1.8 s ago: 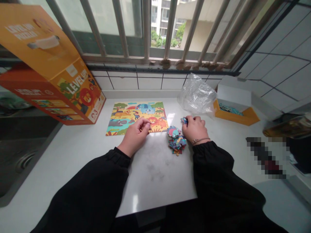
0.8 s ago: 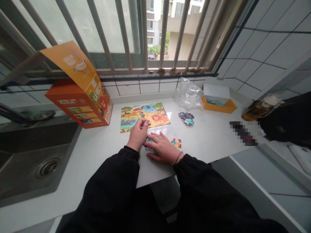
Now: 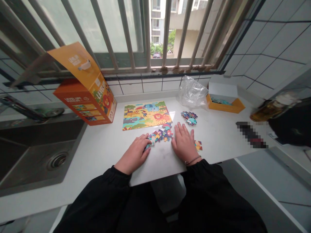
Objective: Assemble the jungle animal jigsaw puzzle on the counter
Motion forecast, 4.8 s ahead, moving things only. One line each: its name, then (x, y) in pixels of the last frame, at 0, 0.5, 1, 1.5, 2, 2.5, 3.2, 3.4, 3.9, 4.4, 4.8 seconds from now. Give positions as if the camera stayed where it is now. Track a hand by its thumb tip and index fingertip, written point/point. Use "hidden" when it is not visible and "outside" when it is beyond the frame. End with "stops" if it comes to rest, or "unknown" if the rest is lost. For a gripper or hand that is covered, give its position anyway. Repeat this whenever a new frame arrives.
teal spotted puzzle piece: hidden hidden (103, 147) (94, 148) (93, 149) (91, 151) stops
teal leaf-patterned puzzle piece: hidden hidden hidden (86, 155) (85, 156) (83, 156) (81, 168) stops
white and mint puzzle piece: hidden (132, 161) (133, 158) (133, 158) (133, 158) (129, 171) (130, 174) stops
left hand: (149, 149)/(152, 144) (121, 144)/(117, 137) (105, 143)/(97, 140) (114, 145)/(118, 139) (102, 142)/(98, 136) (102, 157)/(93, 151) (127, 175)/(130, 164) (123, 176)/(126, 164) (134, 180)/(139, 165) (135, 172)/(136, 158) (138, 153)/(139, 143)
right hand: (174, 138)/(174, 127) (138, 169)/(134, 151) (140, 164)/(143, 144) (142, 167)/(142, 148) (146, 165)/(146, 147) (144, 183)/(133, 174) (138, 187)/(137, 157) (139, 185)/(137, 158) (139, 180)/(138, 157) (140, 177)/(139, 157) (141, 176)/(142, 161)

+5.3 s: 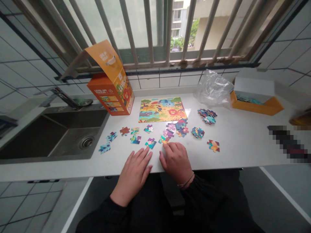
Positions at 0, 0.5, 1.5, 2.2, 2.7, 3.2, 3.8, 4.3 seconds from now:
teal spotted puzzle piece: (112, 137) (112, 137) (112, 136) (112, 143) stops
teal leaf-patterned puzzle piece: (105, 148) (106, 148) (126, 147) stops
white and mint puzzle piece: (143, 161) (143, 161) (150, 147) (151, 138) stops
small stack of puzzle pieces: (198, 133) (198, 133) (198, 133) (195, 132) (197, 134) (202, 126) (197, 123) (203, 122)
left hand: (149, 165)/(153, 154) (113, 150)/(108, 143) (114, 144)/(110, 137) (145, 160)/(147, 154) (178, 140)/(179, 130) (158, 135)/(163, 128) (176, 136)/(178, 133) (173, 135)/(177, 130)
right hand: (161, 153)/(162, 147) (161, 154)/(162, 152) (152, 165)/(154, 147) (190, 136)/(192, 125) (196, 136)/(193, 129) (198, 128)/(197, 122) (193, 125)/(192, 121) (201, 122)/(200, 119)

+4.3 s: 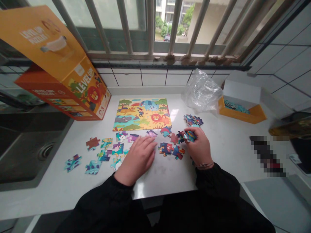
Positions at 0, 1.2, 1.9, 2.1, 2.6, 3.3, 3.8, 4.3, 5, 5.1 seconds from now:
small stack of puzzle pieces: (188, 137) (195, 145) (193, 142) (194, 142) hidden hidden hidden hidden hidden hidden
large stack of puzzle pieces: (193, 121) (193, 121) (193, 121) (193, 121) (193, 121) (193, 121) (188, 121) (188, 119) (205, 120) (203, 120)
left hand: (153, 152)/(158, 144) (157, 151)/(155, 148) (164, 160)/(167, 155) (161, 155)/(164, 152) (169, 154)/(173, 148) (173, 151)/(172, 141) (169, 145)/(167, 139) (171, 146)/(170, 142) (177, 146)/(177, 141) (184, 146)/(185, 137)
right hand: (186, 135)/(185, 132) (192, 149)/(192, 139) (196, 148)/(194, 141) (196, 148)/(195, 143) (203, 144)/(201, 140) (188, 143)/(186, 139) (183, 123)/(186, 116) (188, 123)/(186, 114) (201, 121)/(204, 116) (199, 123)/(202, 117)

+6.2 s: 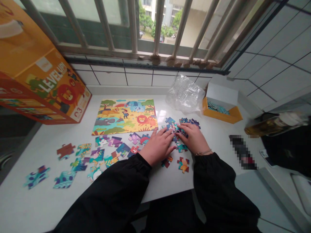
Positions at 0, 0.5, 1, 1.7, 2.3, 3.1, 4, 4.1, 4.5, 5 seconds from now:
large stack of puzzle pieces: (190, 123) (190, 123) (190, 123) (190, 123) (190, 123) (190, 123) (198, 124) (196, 123) hidden hidden
left hand: (175, 147)/(175, 135) (176, 150)/(176, 140) (181, 144)/(179, 132) (179, 142)/(179, 136) (174, 139)/(175, 136) (180, 153)/(177, 153) stops
right hand: (179, 133)/(177, 127) (188, 132)/(187, 127) (183, 130)/(179, 126) (185, 129)/(185, 131) (183, 131)/(181, 130) (202, 147)/(202, 144) (190, 130)/(189, 122) (185, 131)/(183, 123) (182, 132)/(181, 128) (186, 131)/(184, 129)

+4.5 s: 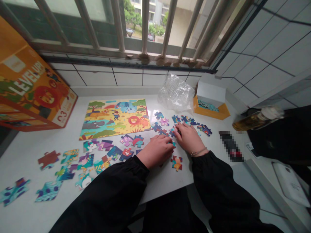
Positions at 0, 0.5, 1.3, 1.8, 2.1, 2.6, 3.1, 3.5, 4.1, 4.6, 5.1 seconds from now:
dark purple puzzle piece: (205, 129) (205, 129) (205, 129) (206, 127) (207, 126) (203, 129) (213, 132) (214, 137) stops
left hand: (172, 150)/(171, 151) (172, 150)/(171, 150) (171, 151)/(173, 146) (171, 151)/(174, 147) (173, 153)/(175, 147) (139, 211)/(147, 202) (108, 211)/(113, 193) (111, 213)/(113, 194) (70, 203)/(76, 182) (28, 198)/(3, 180) (103, 207)/(98, 183)
right hand: (175, 131)/(174, 127) (178, 130)/(177, 128) (186, 127)/(185, 131) (195, 130)/(194, 122) (202, 129)/(206, 120) (200, 131)/(205, 128) (208, 136)/(211, 132) (200, 144)/(203, 135) (198, 146)/(199, 138) stops

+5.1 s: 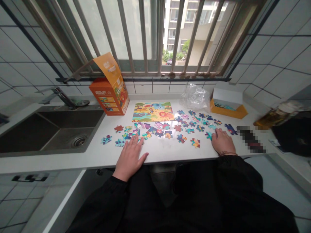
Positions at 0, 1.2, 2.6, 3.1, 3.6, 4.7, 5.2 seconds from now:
teal spotted puzzle piece: (106, 139) (109, 139) (164, 159) (173, 149) (173, 148) (168, 149) (169, 149)
teal leaf-patterned puzzle piece: (120, 143) (120, 143) (120, 143) (120, 143) (122, 143) (162, 148) (163, 148)
left hand: (146, 153)/(144, 139) (114, 143)/(112, 136) (161, 158)/(159, 155) (125, 143)/(118, 141) (128, 144)/(124, 141) (164, 147)/(162, 144) (165, 148)/(164, 143)
right hand: (214, 133)/(216, 130) (214, 134)/(216, 131) (178, 153)/(176, 143) (174, 147)/(174, 145) (174, 147)/(173, 142) (171, 151)/(170, 146) (171, 149)/(169, 145)

